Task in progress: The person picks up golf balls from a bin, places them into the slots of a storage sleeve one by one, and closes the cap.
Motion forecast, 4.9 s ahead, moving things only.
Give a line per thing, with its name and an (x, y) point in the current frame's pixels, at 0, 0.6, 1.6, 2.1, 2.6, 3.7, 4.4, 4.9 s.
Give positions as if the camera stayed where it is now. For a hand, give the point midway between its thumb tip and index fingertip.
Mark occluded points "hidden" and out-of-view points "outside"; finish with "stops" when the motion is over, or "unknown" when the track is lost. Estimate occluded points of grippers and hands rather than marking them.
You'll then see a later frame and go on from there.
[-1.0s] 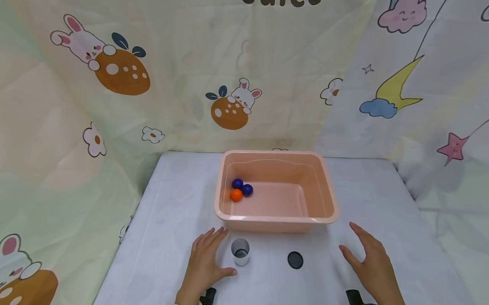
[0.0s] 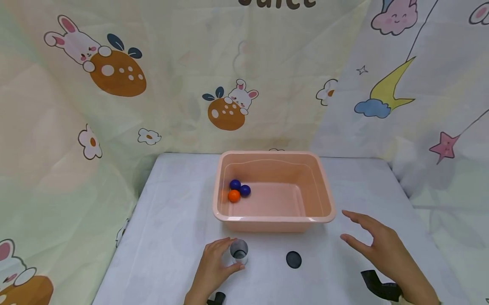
clear plastic storage sleeve: (239, 252) (235, 252) (231, 247) (232, 245) (232, 245) (234, 242) stops
left hand: (243, 256) (240, 255) (239, 251) (239, 247) (239, 247) (240, 243) (241, 240) (238, 240)
right hand: (346, 227) (335, 215) (310, 195) (294, 184) (283, 178) (256, 179) (248, 184) (244, 185)

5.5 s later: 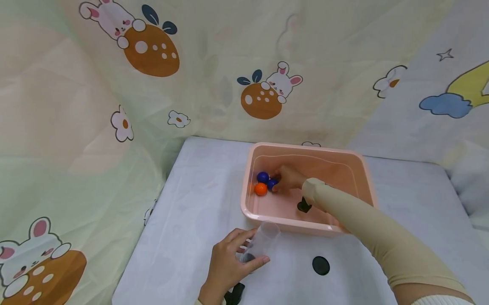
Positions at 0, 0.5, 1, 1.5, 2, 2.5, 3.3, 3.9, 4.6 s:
clear plastic storage sleeve: (261, 242) (261, 243) (262, 245) (264, 245) (267, 246) (268, 246) (268, 247) (270, 247) (273, 248)
blue golf ball: (273, 185) (277, 185) (280, 184) (284, 183) (291, 180) (297, 179) (300, 188) (301, 203) (296, 221)
left hand: (266, 244) (266, 247) (268, 249) (270, 249) (273, 250) (274, 250) (276, 248) stops
right hand: (268, 181) (266, 182) (271, 179) (284, 185) (290, 181) (297, 180) (301, 188) (301, 204) (296, 223)

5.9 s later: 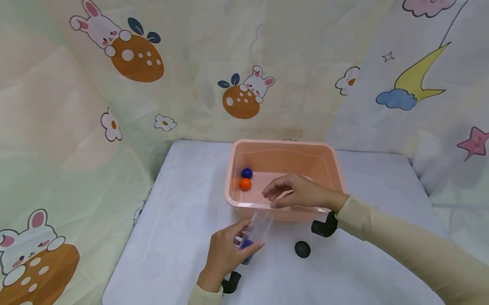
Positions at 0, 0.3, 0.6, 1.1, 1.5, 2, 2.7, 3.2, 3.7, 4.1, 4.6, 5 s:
orange golf ball: (245, 184) (245, 184) (245, 184) (245, 184) (245, 184) (245, 184) (243, 188) (244, 189) (245, 187) (246, 183) (255, 178) (259, 177)
right hand: (269, 202) (268, 178) (262, 167) (251, 172) (244, 180) (240, 183) (243, 187) (244, 191) (246, 188) (246, 184) (256, 180) (260, 179)

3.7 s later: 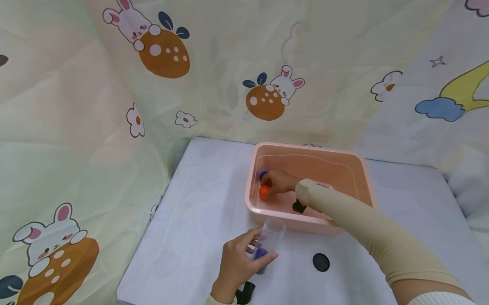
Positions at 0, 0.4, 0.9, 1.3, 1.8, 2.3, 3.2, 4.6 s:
orange golf ball: (264, 191) (267, 188) (277, 183) (282, 183) (289, 182) (294, 183) (298, 199) (290, 223)
right hand: (265, 192) (266, 189) (277, 185) (281, 185) (288, 184) (295, 184) (299, 200) (288, 225)

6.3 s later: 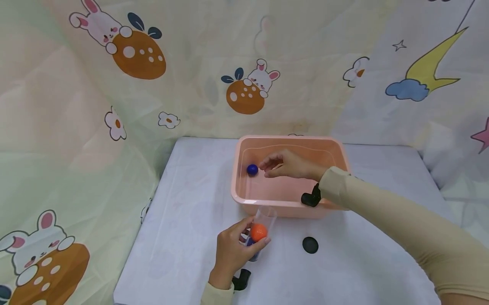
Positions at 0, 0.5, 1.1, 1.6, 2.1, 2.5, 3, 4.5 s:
blue golf ball: (252, 170) (252, 170) (252, 170) (252, 170) (252, 170) (249, 173) (251, 173) (264, 173)
right hand: (264, 173) (262, 166) (257, 166) (249, 169) (249, 171) (247, 173) (247, 175) (263, 175)

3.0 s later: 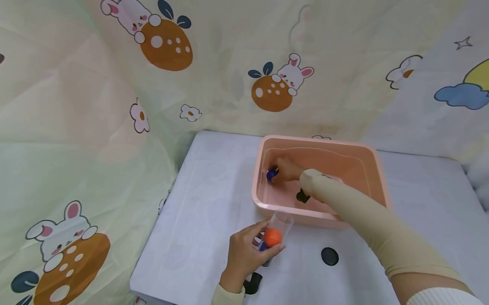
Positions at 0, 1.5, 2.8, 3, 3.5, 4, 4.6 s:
clear plastic storage sleeve: (274, 238) (278, 238) (281, 239) (281, 239) (286, 241) (292, 242) (302, 241)
blue golf ball: (265, 247) (269, 248) (273, 249) (273, 249) (279, 251) hidden hidden
orange golf ball: (273, 238) (277, 238) (280, 238) (280, 239) (286, 241) (291, 244) hidden
blue golf ball: (272, 174) (288, 176) (295, 208) (294, 215) (293, 225) (298, 230) (303, 235)
left hand: (280, 233) (284, 235) (288, 236) (288, 236) (294, 239) (299, 242) (307, 244)
right hand: (268, 176) (287, 179) (294, 212) (293, 219) (300, 221) (313, 220) (342, 246)

